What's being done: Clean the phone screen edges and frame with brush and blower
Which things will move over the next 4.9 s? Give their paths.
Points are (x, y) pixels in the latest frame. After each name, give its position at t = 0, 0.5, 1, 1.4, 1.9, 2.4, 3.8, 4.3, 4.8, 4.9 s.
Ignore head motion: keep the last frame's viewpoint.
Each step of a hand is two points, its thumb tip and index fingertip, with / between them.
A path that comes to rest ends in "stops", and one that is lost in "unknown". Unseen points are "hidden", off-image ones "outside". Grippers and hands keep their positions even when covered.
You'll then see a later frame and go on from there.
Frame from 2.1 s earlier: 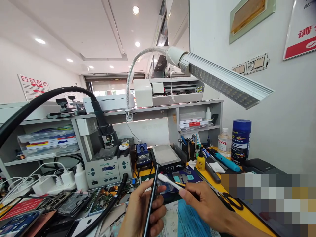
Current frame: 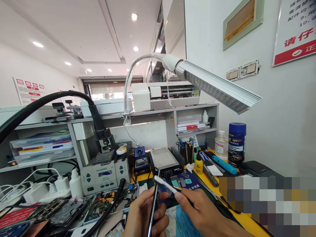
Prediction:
black smartphone with blue frame: (153, 211) (153, 208) (153, 208) (154, 208) (158, 206) (164, 209) (165, 208) (165, 208) (165, 208) (153, 202)
white toothbrush: (177, 194) (176, 199) (177, 200) (178, 204) (182, 182) (183, 187) (185, 185) (185, 185) stops
left hand: (155, 181)/(167, 196) (155, 183)/(167, 196) (154, 182)/(167, 195) (156, 185)/(169, 199) (162, 192)/(163, 188) (167, 198)/(162, 186) (175, 198)/(164, 186) unknown
right hand: (175, 195)/(185, 214) (176, 201)/(185, 218) (178, 204)/(189, 219) (181, 208)/(191, 219) (178, 193)/(185, 207) (175, 207)/(188, 213) (177, 197)/(191, 209) (176, 201)/(193, 209) (180, 194)/(192, 209) (184, 184)/(182, 208)

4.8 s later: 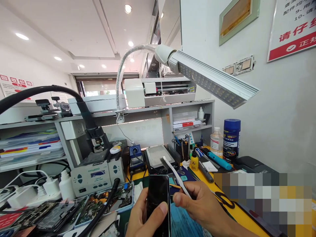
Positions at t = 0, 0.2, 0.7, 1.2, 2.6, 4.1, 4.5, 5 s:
black smartphone with blue frame: (159, 208) (147, 203) (146, 204) (144, 207) (143, 208) (142, 210) (144, 212) (143, 213)
white toothbrush: (180, 182) (179, 181) (174, 192) (173, 197) (173, 200) (173, 207) (175, 211) (174, 210)
left hand: (165, 197)/(158, 185) (151, 186)/(146, 178) (149, 184)/(147, 181) (150, 183)/(145, 195) (148, 180)/(152, 196) (146, 183)/(153, 192) (149, 187)/(155, 198) (149, 187)/(154, 198)
right hand: (174, 193)/(186, 208) (179, 183)/(176, 208) (173, 193)/(181, 215) (173, 195)/(178, 219) (174, 200)/(188, 216) (175, 210)/(187, 222) (177, 212)/(186, 221) (176, 211)/(187, 224)

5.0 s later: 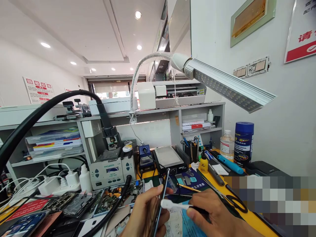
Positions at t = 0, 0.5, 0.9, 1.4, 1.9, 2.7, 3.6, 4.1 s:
black smartphone with blue frame: (159, 207) (158, 206) (159, 205) (158, 205) (159, 205) (160, 202) (170, 206) (173, 207)
white toothbrush: (187, 207) (187, 199) (187, 202) (187, 207) (187, 199) (193, 172) (185, 174) (187, 175)
left hand: (163, 183)/(168, 194) (165, 182)/(169, 193) (165, 182)/(168, 193) (163, 181)/(167, 195) (164, 181)/(168, 192) (164, 181)/(171, 191) (180, 207)/(181, 190) outside/(180, 184)
right hand: (190, 207)/(199, 221) (189, 204)/(202, 221) (189, 205)/(200, 221) (189, 206)/(199, 221) (189, 202)/(200, 219) (192, 175)/(189, 190) (176, 169)/(172, 179) (177, 171)/(175, 181)

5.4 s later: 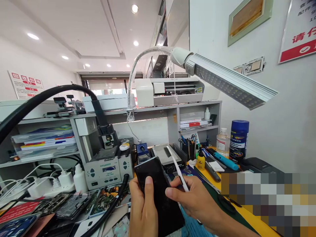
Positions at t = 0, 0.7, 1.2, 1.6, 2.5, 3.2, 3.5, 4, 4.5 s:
black smartphone with blue frame: (159, 197) (160, 198) (162, 191) (167, 186) (164, 197) (164, 192) (166, 188) (165, 187) (172, 191)
white toothbrush: (182, 178) (184, 184) (186, 183) (187, 180) (179, 184) (183, 176) (184, 174) (182, 174) (189, 173)
right hand: (164, 191)/(170, 190) (173, 190)/(172, 189) (171, 193)/(171, 186) (169, 188)/(167, 183) (166, 193)/(158, 186) (171, 180)/(163, 183) (171, 176)/(168, 184) (170, 178)/(166, 184) (176, 163)/(179, 184)

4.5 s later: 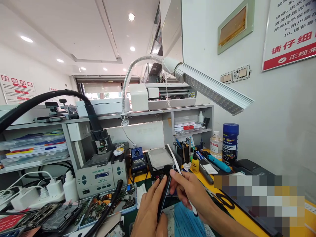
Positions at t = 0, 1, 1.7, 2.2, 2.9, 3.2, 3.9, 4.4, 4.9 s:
black smartphone with blue frame: (164, 196) (165, 195) (161, 227) (169, 234) (177, 225) (177, 217) (143, 209) (140, 211) (139, 209)
white toothbrush: (181, 176) (185, 162) (182, 190) (182, 193) (185, 183) (187, 177) (186, 174) (173, 177) (169, 194)
left hand: (160, 215)/(164, 178) (158, 213)/(170, 187) (156, 226)/(162, 211) (163, 225)/(166, 213) (163, 199)/(178, 217) (178, 194)/(184, 221) (133, 179)/(149, 188) (140, 182)/(146, 188) unknown
right hand: (169, 167)/(172, 188) (172, 171)/(181, 177) (183, 207)/(172, 208) (182, 209)/(169, 213) (185, 208)/(176, 207) (187, 204)/(182, 203) (178, 161)/(173, 179) (171, 175)/(166, 190) (167, 193)/(164, 208)

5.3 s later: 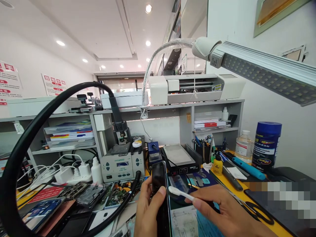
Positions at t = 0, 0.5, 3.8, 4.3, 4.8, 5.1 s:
black smartphone with blue frame: (161, 201) (160, 200) hidden hidden (176, 205) (174, 205)
white toothbrush: (194, 199) (195, 201) (204, 210) (203, 209) (198, 206) (195, 212)
right hand: (192, 200)/(192, 213) (193, 200)/(193, 214) (202, 210)/(206, 223) (201, 208)/(204, 221) (196, 206)/(201, 222) (194, 213)/(194, 223)

